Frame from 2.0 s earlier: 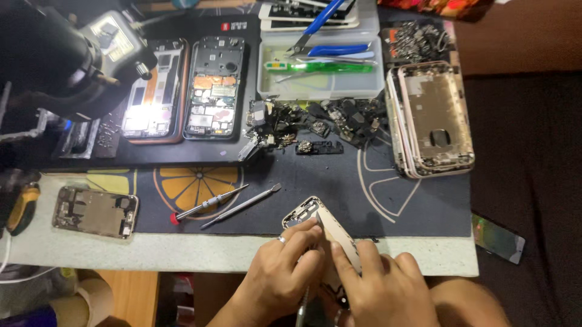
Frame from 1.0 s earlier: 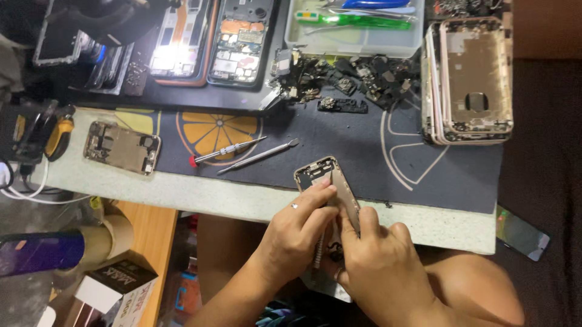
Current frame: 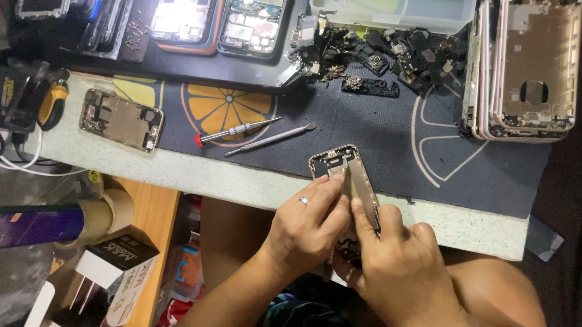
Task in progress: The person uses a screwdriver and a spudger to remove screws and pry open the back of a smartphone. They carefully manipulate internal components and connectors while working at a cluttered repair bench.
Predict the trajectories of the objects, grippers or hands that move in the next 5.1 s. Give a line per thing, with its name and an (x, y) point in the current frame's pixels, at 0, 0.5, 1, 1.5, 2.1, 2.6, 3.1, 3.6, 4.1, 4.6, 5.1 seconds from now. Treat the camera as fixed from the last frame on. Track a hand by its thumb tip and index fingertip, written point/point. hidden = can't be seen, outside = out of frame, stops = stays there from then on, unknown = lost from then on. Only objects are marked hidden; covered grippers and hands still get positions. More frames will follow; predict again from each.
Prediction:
gold open smartphone housing: (355, 200) (355, 203) (349, 201) (352, 204) (351, 203) (354, 214) (356, 205) (369, 188) (360, 180) stops
metal pry tool with ribbed handle: (335, 232) (315, 217) (295, 202) (275, 153) (289, 171) (325, 218) (288, 123) (287, 139) (290, 154) (299, 172) (328, 204)
left hand: (347, 213)/(344, 194) (347, 208)/(344, 196) (320, 190)/(315, 181) (307, 155)/(282, 139) (320, 163)/(295, 158) (335, 197)/(327, 197) (315, 139)/(297, 121) (319, 143)/(298, 132) (325, 151)/(307, 147) (333, 158)/(309, 152) (341, 177)/(329, 183)
right hand: (336, 260)/(358, 198) (342, 261)/(355, 198) (337, 255)/(360, 202) (337, 254)/(359, 202) (337, 254)/(359, 201) (343, 263)/(362, 207) (351, 257)/(366, 204) (372, 224)/(393, 168) (349, 204)/(348, 141) (348, 204)/(349, 136) (345, 198)/(350, 138)

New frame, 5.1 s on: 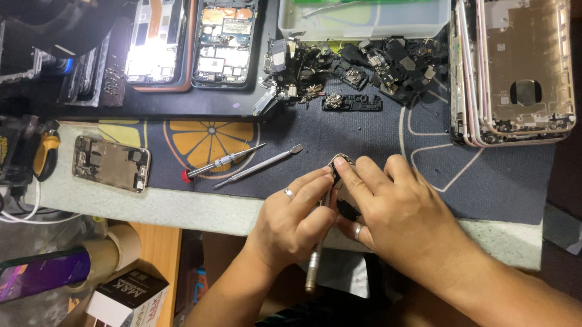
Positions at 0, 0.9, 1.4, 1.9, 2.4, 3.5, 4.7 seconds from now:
metal pry tool with ribbed handle: (321, 232) (270, 147) (325, 227) (276, 144) (283, 202) (290, 204) (290, 142)
left hand: (333, 201)/(320, 210) (305, 154)/(279, 142) (334, 203)/(324, 207) (311, 153)/(286, 140) (322, 185)/(297, 185) (328, 186)/(305, 185) (324, 154)/(304, 140)
right hand: (341, 221)/(339, 158) (340, 225)/(343, 165) (349, 227)/(340, 164) (342, 227)/(349, 164) (345, 229)/(347, 171) (343, 242)/(351, 175) (344, 245)/(350, 180)

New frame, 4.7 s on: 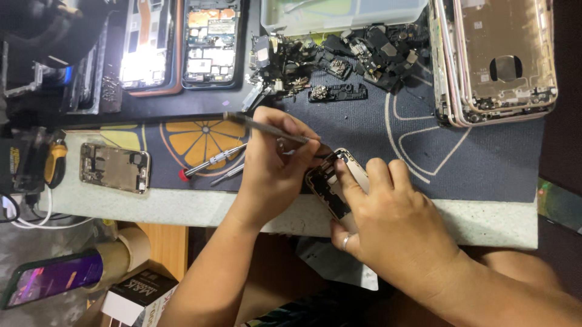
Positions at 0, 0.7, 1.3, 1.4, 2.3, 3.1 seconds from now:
metal pry tool with ribbed handle: (277, 134) (306, 180) (290, 105) (291, 105) (288, 181) (295, 111)
left hand: (313, 143)/(291, 130) (324, 169)/(323, 169) (320, 130)/(301, 107) (320, 130)/(302, 108) (322, 171)/(304, 162) (326, 135)/(312, 113)
right hand: (339, 232)/(341, 167) (345, 228)/(347, 156) stops

